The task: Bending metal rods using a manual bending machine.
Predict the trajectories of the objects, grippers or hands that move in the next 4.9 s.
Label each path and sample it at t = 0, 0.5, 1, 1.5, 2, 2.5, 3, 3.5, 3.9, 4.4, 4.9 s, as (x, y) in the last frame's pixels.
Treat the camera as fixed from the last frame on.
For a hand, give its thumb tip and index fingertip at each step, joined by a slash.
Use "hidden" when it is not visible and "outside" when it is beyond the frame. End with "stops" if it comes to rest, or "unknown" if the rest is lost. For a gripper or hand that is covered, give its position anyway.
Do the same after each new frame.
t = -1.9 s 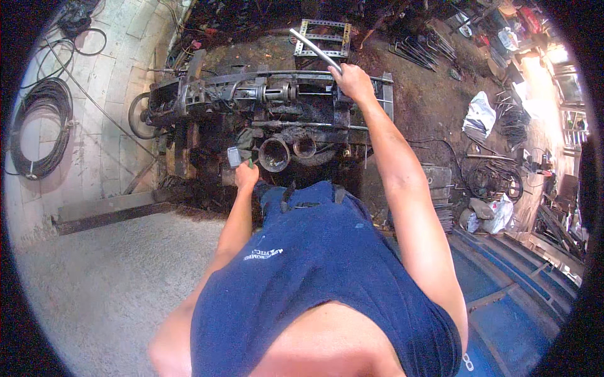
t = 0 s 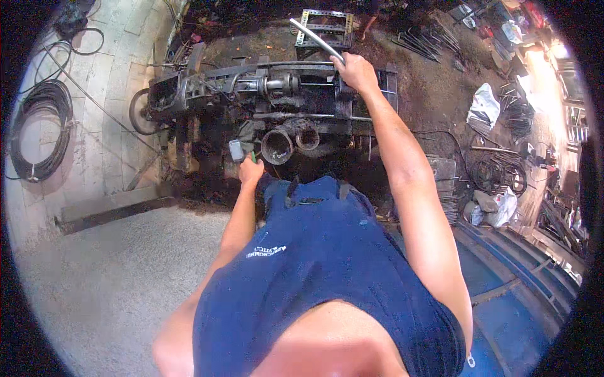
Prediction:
right hand: (332, 58)/(345, 63) (331, 58)/(343, 63) (330, 58)/(342, 63) (332, 58)/(343, 64) (330, 58)/(342, 63) (329, 59)/(343, 64) (331, 59)/(345, 64) (349, 74)/(357, 73) (346, 72)/(356, 71) (333, 63)/(343, 59) (331, 64)/(341, 62)

